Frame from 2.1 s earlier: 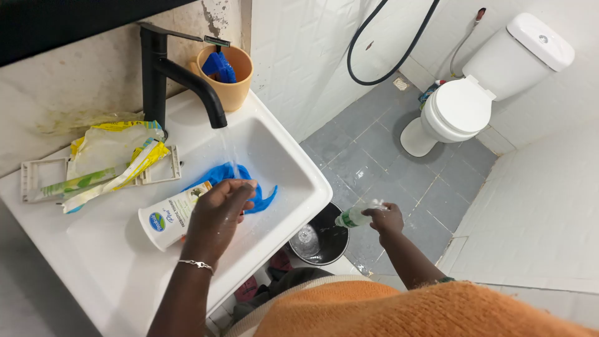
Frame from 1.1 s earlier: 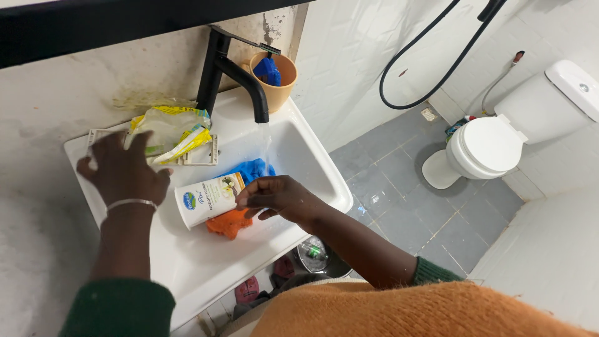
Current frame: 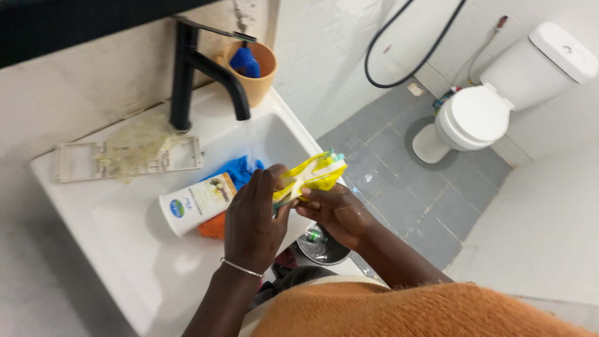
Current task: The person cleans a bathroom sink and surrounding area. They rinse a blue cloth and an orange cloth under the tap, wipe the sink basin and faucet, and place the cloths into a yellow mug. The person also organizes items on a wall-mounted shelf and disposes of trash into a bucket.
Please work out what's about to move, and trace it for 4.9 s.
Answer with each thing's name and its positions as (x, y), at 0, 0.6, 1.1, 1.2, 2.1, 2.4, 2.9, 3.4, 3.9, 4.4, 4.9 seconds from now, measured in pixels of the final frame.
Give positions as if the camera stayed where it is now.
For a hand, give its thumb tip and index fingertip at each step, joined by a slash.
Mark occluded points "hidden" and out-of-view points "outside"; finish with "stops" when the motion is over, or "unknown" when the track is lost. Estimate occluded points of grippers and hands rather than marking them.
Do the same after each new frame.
yellow and green wrappers: (311, 175) (398, 213) (376, 216) (360, 222) (305, 247) stops
translucent patterned plastic wrapper: (138, 147) (138, 147) (138, 147) (138, 147) (128, 145) (117, 127) (283, 195) (356, 231) hidden hidden hidden
left hand: (293, 203)/(283, 170) (325, 193)/(323, 184) (318, 194)/(311, 185) (315, 194)/(308, 187) (147, 163)/(134, 145) (114, 154)/(120, 141) (279, 225)/(285, 206) (276, 211)/(274, 198) (188, 152)/(178, 146) (150, 109)/(155, 104) (148, 107)/(146, 110)
right hand: (308, 191)/(299, 181) (394, 215)/(393, 215) (376, 219)/(375, 221) (374, 226)/(374, 233) (268, 173)/(252, 186) (254, 185)/(239, 198) (306, 195)/(299, 196) (372, 235)/(368, 236) (339, 191)/(331, 205) (260, 167)/(252, 173) (200, 70)/(215, 27)

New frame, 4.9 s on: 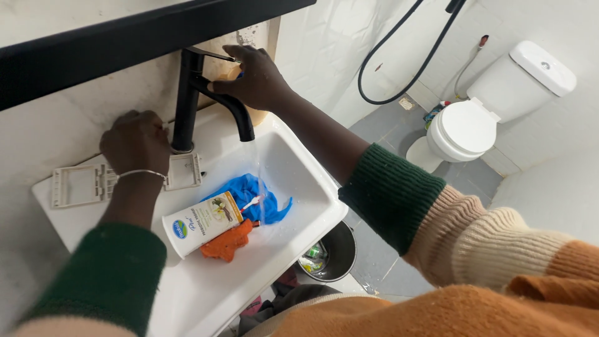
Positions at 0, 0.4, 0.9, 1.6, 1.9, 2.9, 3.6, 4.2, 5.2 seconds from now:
white plastic grid frame: (110, 180) (110, 180) (110, 180) (110, 180) (110, 180) (110, 180) (110, 180) (207, 204) (381, 254)
small white scraps: hidden (212, 159) (206, 158) (240, 171) (245, 180) (384, 240) hidden hidden hidden
left hand: (159, 127)/(157, 130) (221, 160)/(210, 162) (214, 160)/(207, 163) (115, 127)/(130, 126) (108, 120)/(123, 120) (303, 207)/(303, 207) (173, 179)/(174, 192) (239, 211)/(239, 213) (268, 212)/(267, 212)
right hand: (213, 91)/(228, 48) (218, 98)/(225, 67) (222, 131)/(230, 96) (254, 161)/(243, 167) (256, 172)/(250, 174) (394, 237)/(384, 236) (394, 230)/(381, 228) (371, 218)/(357, 218) (398, 256)/(392, 258)

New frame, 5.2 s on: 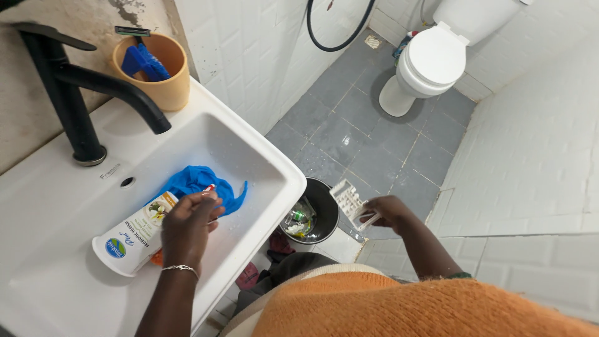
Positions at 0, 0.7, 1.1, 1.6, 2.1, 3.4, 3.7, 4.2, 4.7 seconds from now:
white plastic grid frame: (352, 204) (294, 219) stops
white yogurt container: (134, 236) (134, 242) (118, 262) (101, 275) (120, 258) (120, 261) (120, 261) (120, 261) (129, 254)
red and white toothbrush: (209, 189) (209, 189) (183, 219) (324, 126) (333, 190) hidden hidden hidden hidden
green and white toothpaste tube: hidden (162, 213) (162, 213) (162, 213) (177, 205) (258, 159) (291, 140) (314, 201) hidden
left hand: (212, 195)/(215, 195) (180, 230)/(137, 213) (137, 229)/(83, 231) (147, 224)/(138, 202) (171, 212)/(165, 204) (239, 167)/(238, 164) (221, 163)/(228, 161) (198, 173)/(203, 172) (153, 251)/(97, 246)
right hand: (367, 203)/(364, 206) (236, 182)/(232, 177) (218, 209)/(208, 202) (369, 113)/(367, 114) (354, 178)/(353, 179) (294, 154)/(285, 149) (323, 142)/(319, 145) (342, 163)/(339, 163) (244, 180)/(242, 175)

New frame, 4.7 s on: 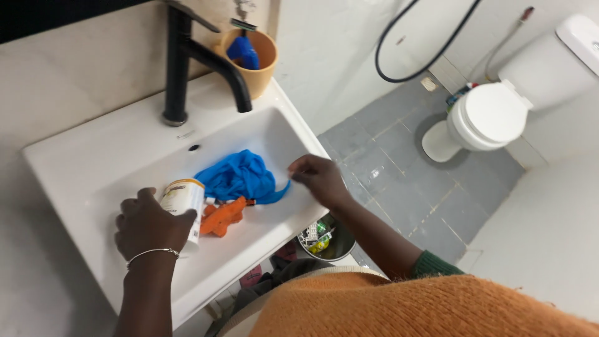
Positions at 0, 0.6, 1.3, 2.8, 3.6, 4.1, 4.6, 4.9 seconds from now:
white yogurt container: (181, 208) (169, 208) (167, 196) stops
blue cloth: (241, 178) (223, 172) (237, 161) (245, 166) stops
orange cloth: (222, 217) (222, 217) (230, 205) (185, 223) stops
small white plastic caps: hidden hidden hidden (231, 202) (239, 183) (240, 177) (246, 179) (249, 180)
small white ring-shaped piece: hidden hidden hidden hidden (221, 194) (227, 176) (232, 178) (235, 179)
left hand: (194, 213)/(151, 192) (196, 227)/(146, 208) (235, 209)/(221, 212) (228, 219)/(222, 210) (227, 193)/(219, 194) (231, 178)/(224, 173) (248, 181)/(238, 174) (252, 188)/(240, 176)
right hand: (292, 177)/(292, 172) (247, 184)/(232, 169) (264, 160)/(254, 145) (234, 215)/(224, 200) (240, 181)/(236, 176) (246, 168)/(237, 168) (245, 163)/(241, 174) (250, 163)/(238, 174)

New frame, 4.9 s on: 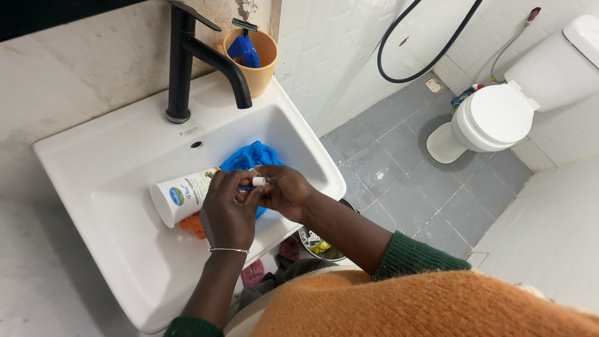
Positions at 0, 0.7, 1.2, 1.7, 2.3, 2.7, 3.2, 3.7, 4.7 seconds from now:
small white plastic caps: (260, 182) (262, 191) (342, 176) (388, 227) hidden hidden hidden hidden hidden
small white ring-shaped piece: (246, 181) (254, 184) (263, 179) (341, 191) hidden hidden hidden hidden hidden
left hand: (263, 190)/(252, 177) (268, 198)/(256, 182) (268, 177)/(265, 179) (341, 190)/(339, 190) (272, 146)/(274, 146) (202, 86)/(227, 96) (206, 87)/(230, 99) (226, 123)/(239, 122) (223, 176)/(225, 176)
right hand: (261, 166)/(250, 177) (265, 176)/(255, 179) (339, 164)/(335, 159) (398, 212)/(385, 214) (380, 152)/(364, 152) (225, 44)/(220, 58) (198, 16)/(208, 42) (233, 39)/(216, 69) (277, 141)/(270, 141)

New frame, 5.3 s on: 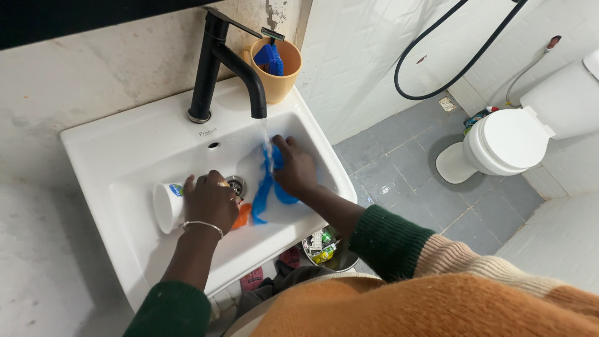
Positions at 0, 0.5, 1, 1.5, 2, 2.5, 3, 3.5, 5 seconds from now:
white yogurt container: (181, 202) (159, 212) (160, 214) (156, 214) (163, 212) (165, 211) (175, 206) stops
small off-white piece: hidden hidden hidden hidden hidden (234, 178) (255, 164) (261, 152) (257, 145)
left hand: (233, 205)/(234, 199) (218, 207)/(213, 206) (224, 207)/(214, 204) (219, 206)/(212, 206) (221, 201)/(213, 193) (227, 193)/(224, 192) (254, 175)/(262, 166) (256, 151)/(261, 151) (254, 146)/(256, 144)
right hand: (279, 168)/(274, 141) (246, 194)/(241, 191) (228, 198)/(227, 193) (236, 202)/(242, 187) (244, 205)/(236, 195) (234, 180)/(240, 175) (259, 168)/(260, 171) (267, 153)/(266, 158) (240, 68)/(255, 50)

